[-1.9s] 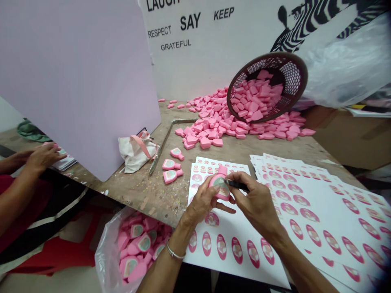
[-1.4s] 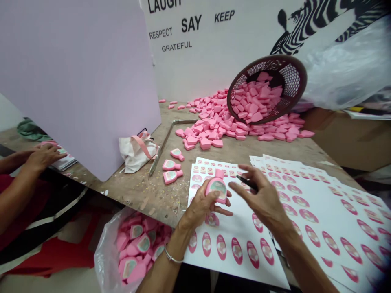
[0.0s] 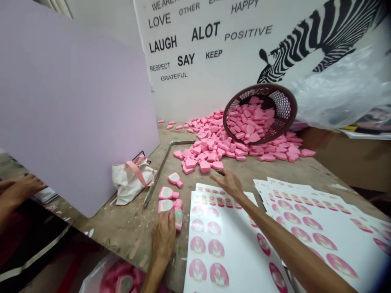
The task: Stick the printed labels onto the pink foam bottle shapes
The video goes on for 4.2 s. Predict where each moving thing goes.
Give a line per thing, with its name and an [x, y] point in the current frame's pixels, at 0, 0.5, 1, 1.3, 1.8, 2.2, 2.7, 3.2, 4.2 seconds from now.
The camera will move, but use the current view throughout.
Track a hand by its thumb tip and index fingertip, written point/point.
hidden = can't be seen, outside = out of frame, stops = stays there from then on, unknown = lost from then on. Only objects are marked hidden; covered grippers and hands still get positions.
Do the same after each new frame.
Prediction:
black tweezers: [221, 173] [212, 195] [296, 267] [304, 286] [270, 263] [262, 273] [365, 280] outside [280, 268]
pink foam bottle: [218, 166] [197, 190] [217, 257] [237, 266] [225, 258] [223, 258] [223, 256] [225, 247] [257, 274]
sheet of pink labels: [232, 240] [232, 240] [232, 240] [256, 278] [239, 270] [239, 273] [288, 265] [355, 258] [345, 251]
left hand: [174, 211]/[175, 214] [195, 195]/[197, 195] [221, 243]/[217, 243] [236, 251]/[231, 250] [226, 246]/[220, 243] [227, 246]/[220, 246] [222, 242]/[218, 241] [224, 239]/[219, 238] [261, 268]/[253, 267]
right hand: [212, 175]/[218, 174] [202, 195]/[206, 190] [275, 262]/[287, 265] [292, 274]/[296, 280] [277, 264]/[271, 264] [282, 272]/[272, 252] [330, 260]/[336, 269] outside [273, 265]/[273, 265]

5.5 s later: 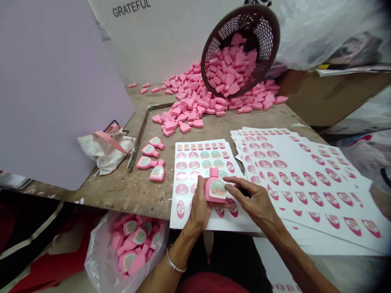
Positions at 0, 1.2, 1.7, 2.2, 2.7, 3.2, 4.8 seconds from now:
black tweezers: [242, 190] [238, 190] [249, 186] [239, 183] [226, 172] [163, 148] hidden
pink foam bottle: [216, 188] [213, 189] [213, 188] [212, 189] [208, 200] hidden hidden
L-shaped metal bar: [141, 133] [141, 133] [141, 133] [141, 133] [141, 133] [141, 133] [149, 128]
left hand: [202, 174]/[220, 178] [220, 186]/[219, 179] [199, 175]/[220, 182] [196, 175]/[218, 178] [211, 196]/[213, 193] [150, 141]/[150, 139] [154, 149]/[151, 145]
right hand: [226, 185]/[224, 179] [224, 186]/[222, 185] [238, 183]/[234, 176] [227, 183]/[228, 171] [211, 177]/[218, 165] [162, 164]/[161, 144] unknown

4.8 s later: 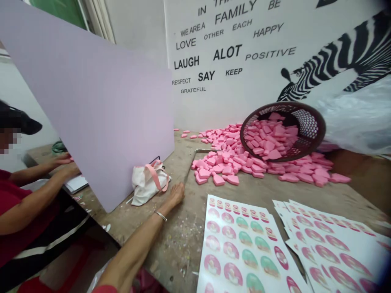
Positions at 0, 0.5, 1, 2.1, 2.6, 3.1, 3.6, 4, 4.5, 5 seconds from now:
black tweezers: hidden hidden hidden [281, 292] outside outside outside outside [285, 288] [218, 202]
L-shaped metal bar: [189, 172] [181, 195] [180, 203] stops
pink foam bottle: hidden hidden hidden [242, 282] [244, 283] [244, 283] [243, 284] [248, 287] outside hidden
round green label: hidden hidden hidden hidden hidden [261, 289] [262, 287] [252, 291] outside hidden
left hand: [186, 193]/[184, 188] [157, 225]/[159, 220] [206, 197]/[210, 189] [256, 282]/[248, 279] [258, 286]/[251, 280] [256, 285]/[247, 278] [229, 257]/[246, 269] [229, 257]/[253, 270] outside/[261, 287] outside

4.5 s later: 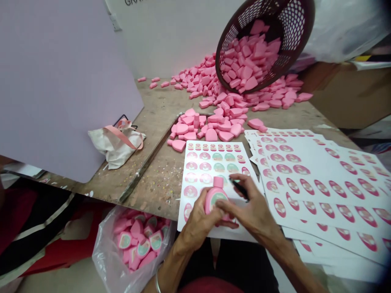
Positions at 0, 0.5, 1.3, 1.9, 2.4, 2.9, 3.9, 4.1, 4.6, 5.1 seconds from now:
black tweezers: [240, 189] [191, 145] [237, 177] [234, 179] [245, 185] [239, 187] hidden hidden [225, 163] [231, 153]
pink foam bottle: [178, 145] [178, 145] [201, 187] [213, 185] [212, 186] [213, 186] hidden hidden hidden hidden
pink foam bottle: hidden hidden hidden hidden hidden hidden [207, 134] [204, 138] [197, 175] [210, 160]
round green label: hidden hidden [221, 180] [221, 182] [221, 185] [215, 188] hidden hidden hidden hidden
left hand: [227, 206]/[222, 194] [142, 245]/[144, 230] [206, 179]/[206, 181] [220, 178]/[219, 179] [197, 172]/[217, 176] [197, 172]/[217, 176] unknown
right hand: [219, 194]/[229, 178] [186, 152]/[190, 146] [229, 175]/[230, 175] [227, 178]/[231, 180] [230, 179]/[233, 180] [222, 182]/[230, 185] [207, 133]/[214, 136] [206, 141]/[211, 148] [221, 161]/[222, 163] [228, 153]/[228, 154]

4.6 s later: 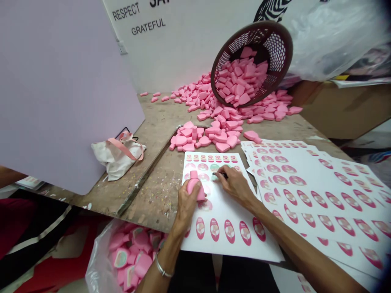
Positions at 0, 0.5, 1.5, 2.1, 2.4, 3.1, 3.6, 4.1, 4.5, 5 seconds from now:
black tweezers: [222, 174] [228, 163] [226, 167] [238, 174] [235, 182] [234, 181] [224, 175] [225, 178] [225, 181] [230, 176]
pink foam bottle: [195, 186] [208, 170] [210, 169] [208, 173] [208, 179] [208, 178] [214, 190] [157, 186] [155, 182] [155, 182]
pink foam bottle: hidden hidden hidden hidden hidden hidden hidden [222, 146] [207, 177] [208, 179]
round green label: hidden hidden hidden [214, 171] [210, 180] [209, 179] [214, 191] [154, 187] [154, 182] [154, 182]
left hand: [202, 181]/[200, 182] [215, 164]/[212, 167] [217, 164]/[214, 166] [199, 161]/[214, 168] [197, 164]/[217, 170] [197, 164]/[217, 172] [222, 195]/[219, 182] [162, 180]/[157, 176] [209, 171]/[209, 172] [217, 174]/[213, 176]
right hand: [218, 172]/[220, 174] [225, 163]/[226, 165] [222, 166]/[225, 167] [224, 169]/[223, 165] [220, 178]/[217, 175] [218, 178]/[216, 177] [212, 178]/[216, 162] [219, 146]/[228, 146] [216, 178]/[216, 171] [227, 175]/[227, 177]

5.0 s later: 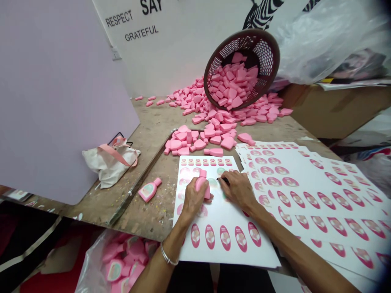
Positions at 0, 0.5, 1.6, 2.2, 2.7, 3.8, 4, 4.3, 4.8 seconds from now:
black tweezers: [224, 180] [224, 181] [226, 187] [228, 188] [230, 187] [218, 173] [216, 171] [243, 169] [236, 170]
pink foam bottle: [202, 185] [202, 185] [203, 188] [204, 187] [204, 186] [157, 191] [163, 194] stops
pink foam bottle: [214, 151] [214, 151] [214, 151] [214, 151] [214, 151] [213, 147] [207, 167] [210, 186] [217, 172]
left hand: [210, 179]/[207, 181] [208, 178]/[206, 182] [189, 174]/[208, 176] [191, 176]/[206, 177] [193, 175]/[203, 174] [165, 181]/[161, 177] [199, 176]/[198, 173] [215, 176]/[212, 179] [222, 167]/[218, 168]
right hand: [221, 179]/[222, 181] [217, 180]/[223, 181] [211, 185]/[210, 183] [212, 185]/[211, 182] [214, 184]/[215, 184] [212, 152]/[219, 148] [207, 172]/[213, 163] [237, 169]/[235, 169] [232, 169]/[232, 171]

